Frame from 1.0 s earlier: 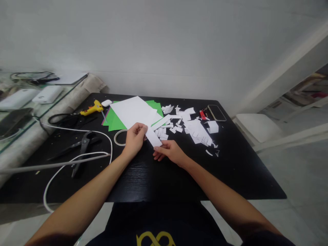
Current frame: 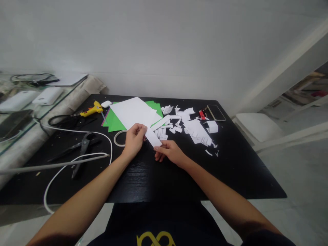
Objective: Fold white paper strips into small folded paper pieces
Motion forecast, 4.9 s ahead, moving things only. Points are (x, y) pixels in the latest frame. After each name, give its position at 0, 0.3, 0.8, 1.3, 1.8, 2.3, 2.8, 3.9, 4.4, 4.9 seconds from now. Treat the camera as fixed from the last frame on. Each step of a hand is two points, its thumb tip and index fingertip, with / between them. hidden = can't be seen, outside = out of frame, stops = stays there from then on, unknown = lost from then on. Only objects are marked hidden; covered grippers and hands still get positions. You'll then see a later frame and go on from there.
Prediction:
long folded white paper strip: (153, 138) (153, 138) (155, 133) (160, 135) (151, 155) (152, 154) stops
left hand: (147, 127)/(146, 130) (147, 126)/(146, 130) (145, 127)/(145, 130) (152, 137)/(151, 140) (158, 140)/(156, 143) stops
right hand: (153, 148)/(156, 150) (152, 148)/(156, 150) (161, 137)/(163, 142) (168, 130)/(168, 135) (156, 143)/(157, 148) (157, 141)/(158, 144) (158, 142)/(160, 143) stops

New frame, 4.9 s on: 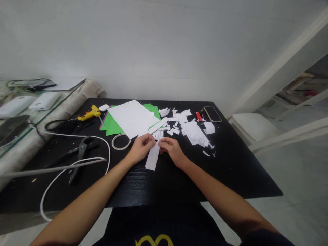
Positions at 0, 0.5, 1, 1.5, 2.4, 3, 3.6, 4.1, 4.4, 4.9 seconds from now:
long folded white paper strip: (153, 156) (153, 156) (154, 155) (154, 155) (156, 151) (156, 142) (169, 135) (166, 137) (165, 139) (163, 140)
left hand: (155, 142)/(154, 144) (155, 142)/(154, 143) (155, 140)/(153, 143) (155, 140)/(153, 143) (153, 142)/(157, 138) (155, 139)/(153, 143) (152, 142)/(155, 135) (153, 144)/(157, 141) (153, 144)/(155, 142) (154, 139)/(151, 134)
right hand: (157, 143)/(159, 145) (158, 143)/(160, 144) (158, 142)/(160, 144) (158, 142)/(160, 144) (160, 139)/(160, 142) (158, 141)/(158, 141) (169, 133)/(170, 135) (166, 136)/(167, 134) (165, 137)/(167, 136) (163, 139)/(170, 136)

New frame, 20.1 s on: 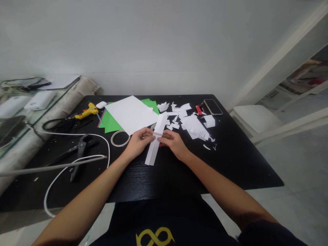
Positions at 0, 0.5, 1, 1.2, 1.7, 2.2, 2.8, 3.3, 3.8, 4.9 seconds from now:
long folded white paper strip: (156, 139) (156, 140) (157, 141) (157, 141) (157, 140) (156, 141) (157, 139) (156, 138) (156, 138) (153, 134)

